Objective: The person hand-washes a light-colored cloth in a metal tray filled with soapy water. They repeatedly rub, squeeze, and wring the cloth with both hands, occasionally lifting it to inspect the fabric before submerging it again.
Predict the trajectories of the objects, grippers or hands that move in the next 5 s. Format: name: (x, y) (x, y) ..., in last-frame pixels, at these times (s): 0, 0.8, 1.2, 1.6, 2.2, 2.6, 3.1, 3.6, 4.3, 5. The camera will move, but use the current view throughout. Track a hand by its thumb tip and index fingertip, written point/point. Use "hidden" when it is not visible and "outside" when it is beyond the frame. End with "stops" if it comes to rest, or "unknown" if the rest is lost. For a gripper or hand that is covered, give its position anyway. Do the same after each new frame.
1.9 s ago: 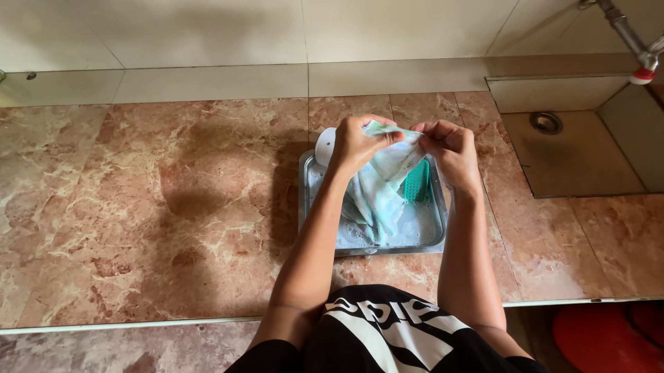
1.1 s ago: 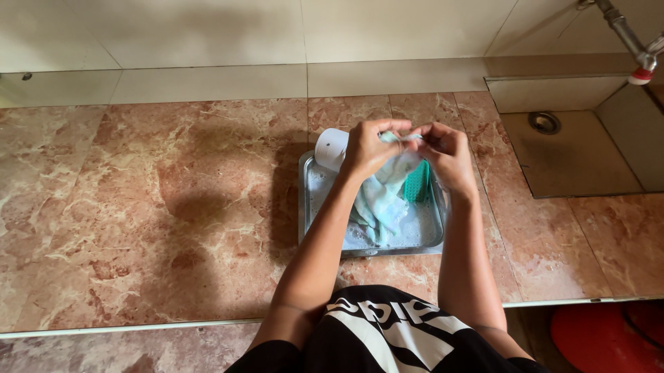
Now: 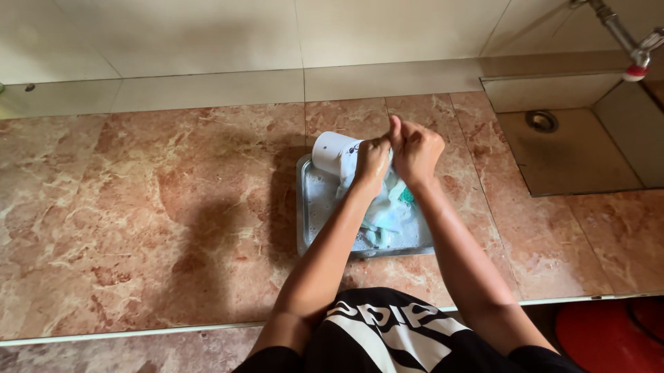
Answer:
pale green tie-dye cloth: (384, 207) (392, 148) (392, 166) (372, 190) (372, 185) (379, 193) (394, 194) (381, 198) (393, 175) (359, 175)
left hand: (391, 132)/(391, 152) (410, 71)/(401, 94) (387, 142)/(392, 121) (357, 236)/(362, 226) (351, 213)/(352, 203) (384, 182)/(384, 177) (400, 139)/(407, 152) (406, 135)/(400, 154) (403, 129)/(398, 141) (410, 142)/(409, 164)
right hand: (391, 123)/(398, 142) (444, 54)/(422, 74) (411, 110)/(418, 114) (375, 232)/(372, 220) (378, 222)/(374, 206) (394, 182)/(390, 168) (410, 132)/(405, 147) (401, 151)/(397, 163) (419, 152)/(416, 162) (416, 140)/(410, 145)

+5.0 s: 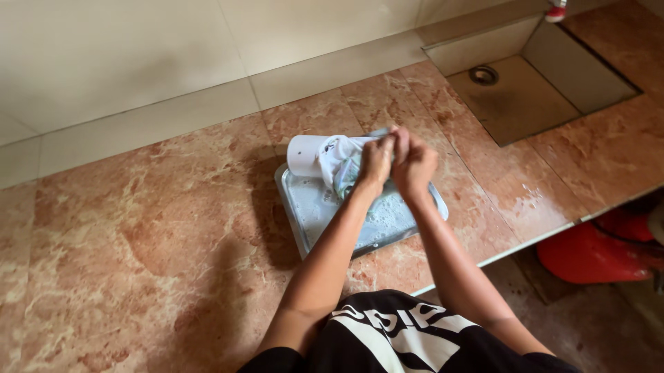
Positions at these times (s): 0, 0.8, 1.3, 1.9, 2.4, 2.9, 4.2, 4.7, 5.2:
pale green tie-dye cloth: (351, 178) (371, 201) (381, 193) (372, 176) (381, 175) (386, 174) (385, 197) (372, 214) (372, 199)
left hand: (391, 131)/(395, 153) (379, 129)/(383, 143) (378, 141)/(385, 152) (370, 148)/(361, 147) (392, 148)/(389, 145) (384, 143)/(385, 145) (374, 153)/(380, 161) (371, 151)/(378, 155) (360, 158)/(366, 164)
right hand: (401, 131)/(394, 137) (375, 143)/(378, 155) (394, 126)/(391, 142) (393, 162)/(390, 157) (399, 146)/(397, 146) (410, 135)/(401, 146) (373, 125)/(385, 150) (354, 164)/(368, 177) (360, 135)/(370, 150)

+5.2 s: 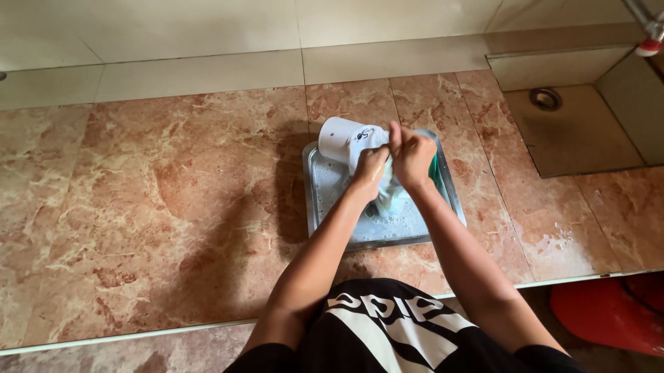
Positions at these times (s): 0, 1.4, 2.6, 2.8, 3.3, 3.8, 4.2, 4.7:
pale green tie-dye cloth: (387, 192) (401, 172) (389, 197) (389, 197) (389, 193) (398, 189) (391, 194) (387, 190)
left hand: (385, 149)/(390, 157) (409, 139)/(406, 141) (400, 141)/(406, 154) (401, 135)/(400, 155) (452, 147)/(432, 154) (449, 142)/(433, 148) (456, 144)/(436, 155) (440, 134)/(424, 141)
right hand: (390, 123)/(396, 141) (428, 142)/(426, 146) (402, 124)/(409, 144) (391, 134)/(401, 155) (422, 131)/(416, 152) (439, 125)/(427, 138) (439, 127)/(424, 133) (433, 134)/(416, 133)

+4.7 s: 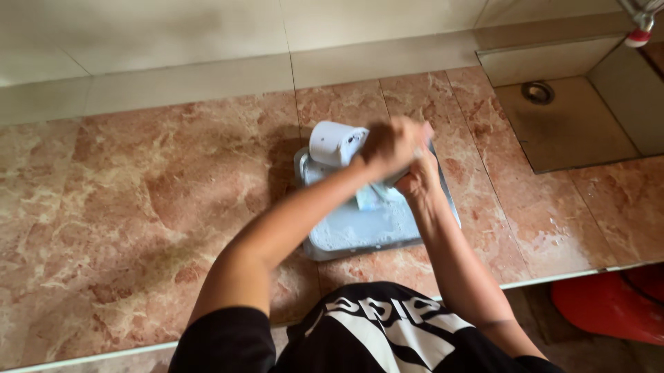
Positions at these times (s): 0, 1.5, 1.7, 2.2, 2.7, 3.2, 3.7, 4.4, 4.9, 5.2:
pale green tie-dye cloth: (379, 192) (386, 166) (389, 166) (378, 189) (373, 192) (382, 192) (369, 189) (378, 195) (393, 156) (402, 106)
left hand: (429, 134)/(413, 141) (412, 107)/(406, 107) (406, 103)/(399, 117) (408, 121)/(402, 143) (404, 114)/(400, 137) (410, 120)/(402, 140) (404, 110)/(398, 130) (418, 127)/(409, 151) (444, 109)/(424, 122) (447, 7)/(439, 26)
right hand: (422, 133)/(405, 133) (418, 143)/(412, 148) (417, 132)/(405, 143) (413, 124)/(403, 146) (408, 134)/(394, 152) (418, 122)/(405, 136) (410, 130)/(397, 148) (421, 129)/(409, 151) (451, 122)/(426, 124) (444, 124)/(432, 109)

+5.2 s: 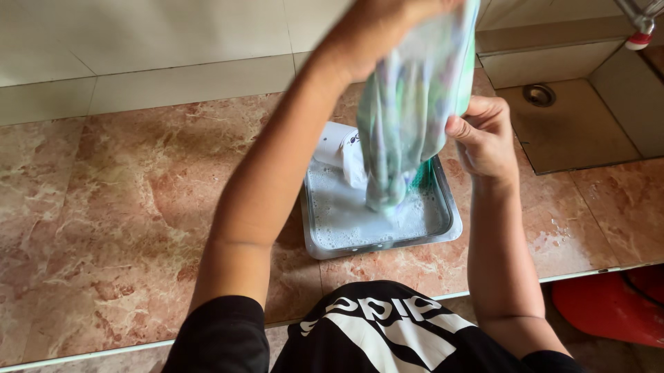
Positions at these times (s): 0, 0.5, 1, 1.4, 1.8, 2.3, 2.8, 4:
pale green tie-dye cloth: (410, 104) (394, 137) (391, 161) (389, 171) (389, 180) (387, 196) (384, 198) (387, 161)
left hand: (455, 4)/(447, 24) (425, 41)/(414, 60) (430, 78)/(417, 94) (439, 112)/(422, 107) (443, 85)/(419, 115) (443, 103)/(429, 128) (450, 102)/(433, 123) (453, 99)/(442, 95)
right hand: (451, 121)/(439, 107) (458, 124)/(454, 134) (435, 128)/(430, 126) (439, 128)/(434, 125) (438, 115)/(424, 136) (448, 114)/(429, 135) (444, 120)/(426, 128) (449, 123)/(441, 121)

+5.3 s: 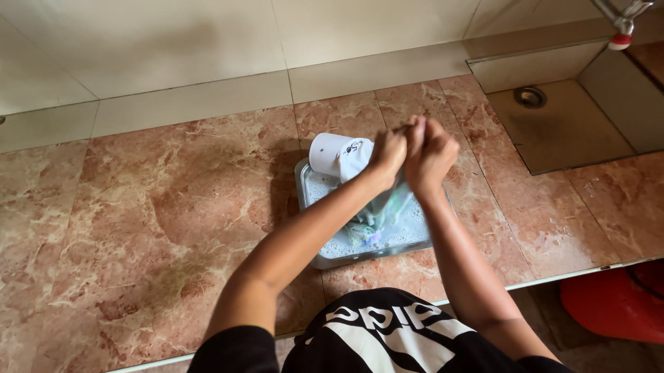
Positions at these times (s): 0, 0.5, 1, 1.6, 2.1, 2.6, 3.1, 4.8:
pale green tie-dye cloth: (382, 205) (368, 210) (391, 179) (390, 152) (389, 172) (390, 190) (387, 199) (386, 123)
left hand: (408, 117)/(413, 141) (397, 114)/(397, 139) (419, 144)/(410, 140) (390, 83)/(390, 93) (413, 120)/(412, 111) (413, 100)/(407, 129) (405, 113)/(404, 135) (378, 68)/(386, 45)
right hand: (416, 120)/(406, 137) (401, 136)/(391, 150) (445, 105)/(434, 128) (463, 122)/(459, 125) (440, 134)/(431, 127) (414, 115)/(411, 131) (416, 104)/(411, 120) (455, 36)/(450, 37)

